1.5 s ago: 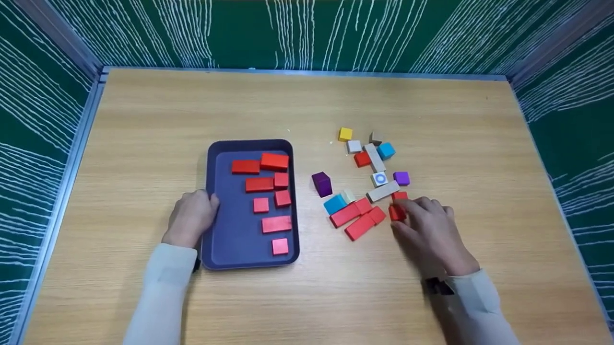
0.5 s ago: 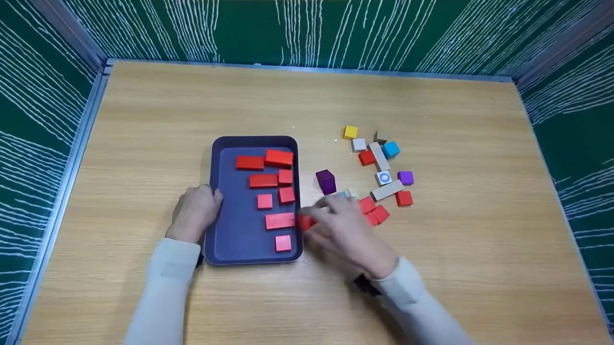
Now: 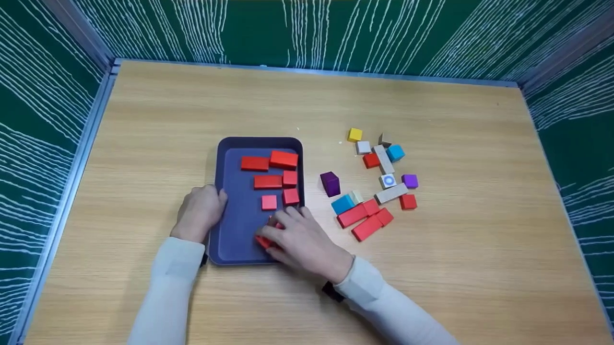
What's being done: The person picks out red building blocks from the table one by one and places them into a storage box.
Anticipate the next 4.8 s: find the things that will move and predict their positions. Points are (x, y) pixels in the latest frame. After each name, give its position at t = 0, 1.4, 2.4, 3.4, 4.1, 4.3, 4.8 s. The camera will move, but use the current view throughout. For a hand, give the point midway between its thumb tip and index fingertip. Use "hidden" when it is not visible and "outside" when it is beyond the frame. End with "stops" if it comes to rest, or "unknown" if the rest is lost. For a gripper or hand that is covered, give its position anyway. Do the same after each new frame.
small red cube: (384, 218) (384, 218) (384, 216) (287, 206) (258, 221) stops
right hand: (275, 242) (324, 221) (395, 216) (298, 203) (270, 217) stops

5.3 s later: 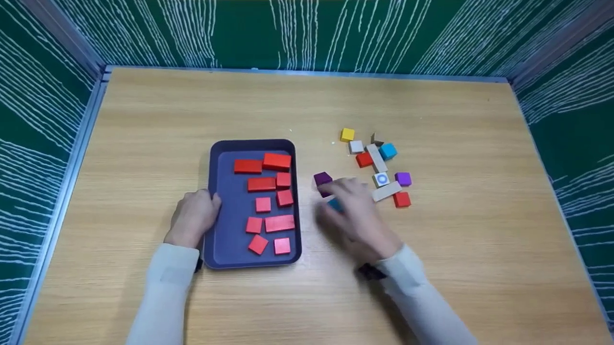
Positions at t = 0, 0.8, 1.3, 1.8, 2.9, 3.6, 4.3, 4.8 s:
small red cube: (402, 199) (403, 199) (396, 192) (314, 179) (240, 201) stops
right hand: (332, 197) (414, 195) (406, 190) (324, 176) (253, 199) (279, 177) (370, 159) (374, 159)

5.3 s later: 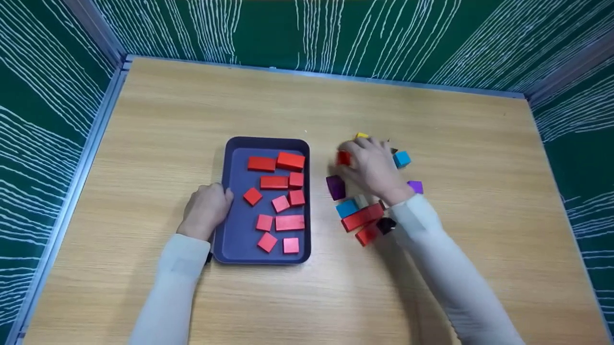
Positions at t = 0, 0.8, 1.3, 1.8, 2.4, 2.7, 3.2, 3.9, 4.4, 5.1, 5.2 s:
small red cube: (343, 158) (248, 172) (240, 182) stops
small red cube: (375, 211) (375, 211) (375, 211) (375, 211) (375, 211) (375, 212) (376, 211) (289, 196) (245, 217) (246, 226) (245, 224)
right hand: (349, 158) (256, 170) (250, 178) (280, 175) (386, 199) (390, 207) (391, 212) (302, 195) (258, 213) (259, 220) (263, 218)

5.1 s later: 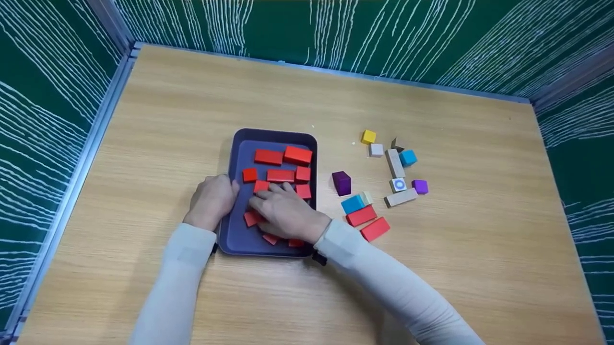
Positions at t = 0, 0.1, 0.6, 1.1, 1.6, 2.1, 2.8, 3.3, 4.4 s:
long red block: (375, 229) (375, 229) (375, 229) (375, 229) (373, 231) (328, 219) (253, 239) (251, 240) (252, 234)
right hand: (266, 213) (270, 211) (333, 205) (379, 218) (377, 224) (332, 214) (255, 234) (253, 232) (353, 199)

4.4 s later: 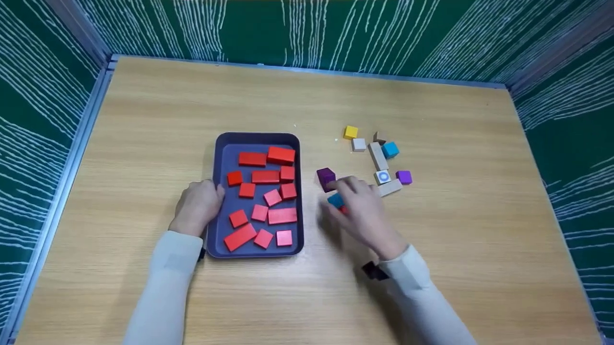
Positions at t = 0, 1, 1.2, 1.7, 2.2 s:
long red block: (344, 211) (348, 212) (346, 205) (274, 192) (231, 198)
right hand: (338, 194) (355, 201) (350, 196) (278, 182) (237, 193)

